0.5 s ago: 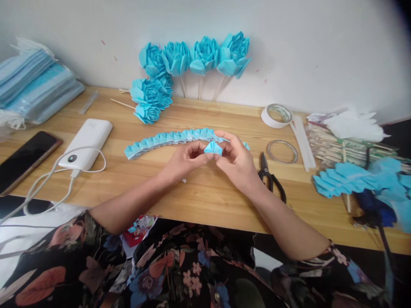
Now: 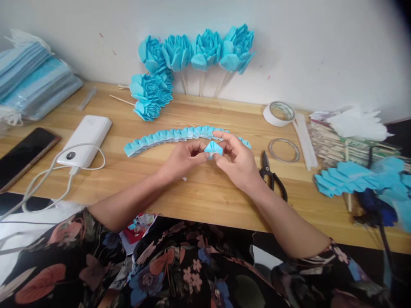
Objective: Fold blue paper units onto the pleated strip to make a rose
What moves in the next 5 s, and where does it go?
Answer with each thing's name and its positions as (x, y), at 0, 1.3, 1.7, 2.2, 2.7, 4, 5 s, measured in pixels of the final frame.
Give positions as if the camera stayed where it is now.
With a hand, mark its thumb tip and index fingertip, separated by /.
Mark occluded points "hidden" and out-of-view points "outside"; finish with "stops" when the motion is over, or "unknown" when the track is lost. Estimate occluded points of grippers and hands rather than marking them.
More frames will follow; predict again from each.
right hand: (215, 155)/(211, 135) (218, 150)/(214, 154) (215, 151)/(213, 155) (217, 150)/(212, 156) (215, 151)/(211, 156) (225, 145)/(227, 132) (220, 152)/(216, 130)

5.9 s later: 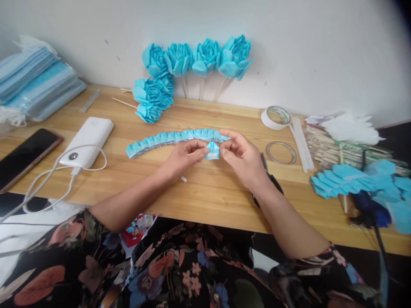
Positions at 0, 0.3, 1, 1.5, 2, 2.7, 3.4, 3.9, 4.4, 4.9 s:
folded blue paper petal: (213, 151) (213, 157) (216, 158) (216, 158) (216, 160) (214, 147) (212, 144) (211, 146) (208, 145) (207, 143)
left hand: (211, 150)/(207, 155) (211, 156)/(206, 160) (213, 161)/(208, 165) (213, 160)/(208, 164) (215, 157)/(210, 164) (212, 145)/(202, 157) (209, 148)/(202, 154) (210, 151)/(202, 156) (209, 151)/(202, 155) (208, 148)/(198, 153)
right hand: (220, 151)/(218, 134) (220, 148)/(215, 135) (220, 149)/(216, 136) (218, 151)/(215, 139) (217, 153)/(213, 139) (217, 152)/(217, 133) (215, 153)/(215, 132) (214, 154)/(214, 134) (218, 150)/(213, 154) (220, 150)/(219, 150)

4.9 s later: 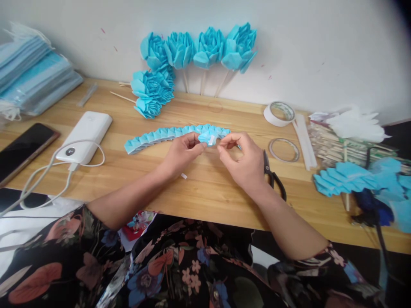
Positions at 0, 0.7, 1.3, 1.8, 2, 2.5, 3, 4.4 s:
folded blue paper petal: (208, 139) (209, 142) (210, 140) (213, 143) stops
left hand: (209, 144)/(199, 149) (211, 149)/(208, 152) (210, 145)/(201, 152) (214, 149)/(205, 155) (213, 146)/(202, 156) (212, 149)/(202, 156) (211, 139)/(202, 154) (212, 146)/(207, 151)
right hand: (222, 146)/(221, 146) (218, 149)/(216, 142) (226, 145)/(226, 136) (215, 150)/(217, 128) (215, 151)/(216, 129) (224, 144)/(222, 127) (221, 147)/(221, 127) (219, 148)/(217, 131)

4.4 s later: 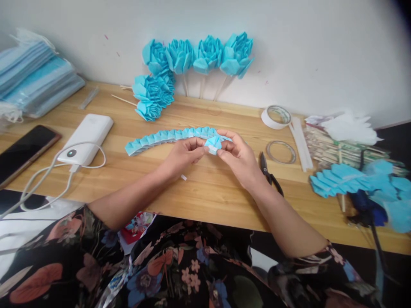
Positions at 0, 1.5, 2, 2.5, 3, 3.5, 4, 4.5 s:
right hand: (218, 150)/(216, 133) (216, 149)/(211, 154) (215, 150)/(211, 154) (216, 149)/(212, 156) (217, 149)/(214, 156) (216, 149)/(212, 153) (218, 147)/(214, 153) (219, 149)/(216, 153)

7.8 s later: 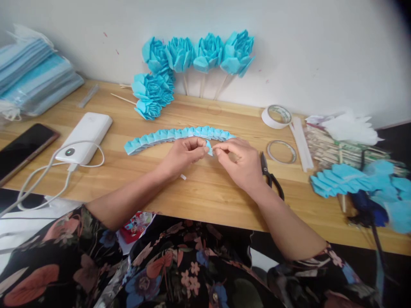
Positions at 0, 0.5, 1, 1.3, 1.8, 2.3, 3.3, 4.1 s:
right hand: (218, 149)/(213, 155) (216, 150)/(214, 157) (217, 150)/(213, 156) (216, 150)/(213, 155) (217, 149)/(213, 156) (218, 149)/(214, 157) (226, 143)/(222, 146) (222, 148)/(219, 154)

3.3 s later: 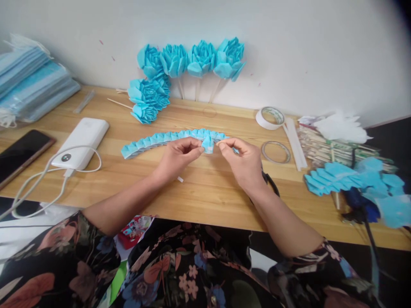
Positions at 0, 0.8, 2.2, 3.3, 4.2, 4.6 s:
folded blue paper petal: (207, 145) (208, 146) (198, 133) (211, 144) (275, 140) (262, 151)
left hand: (205, 149)/(203, 151) (205, 152)/(205, 154) (195, 136)/(193, 139) (206, 145)/(200, 155) (229, 152)/(224, 157) (232, 154)/(228, 156)
right hand: (221, 145)/(217, 148) (217, 150)/(214, 156) (184, 180)/(188, 183) (217, 150)/(222, 154) (280, 147)/(280, 154) (265, 157)/(266, 159)

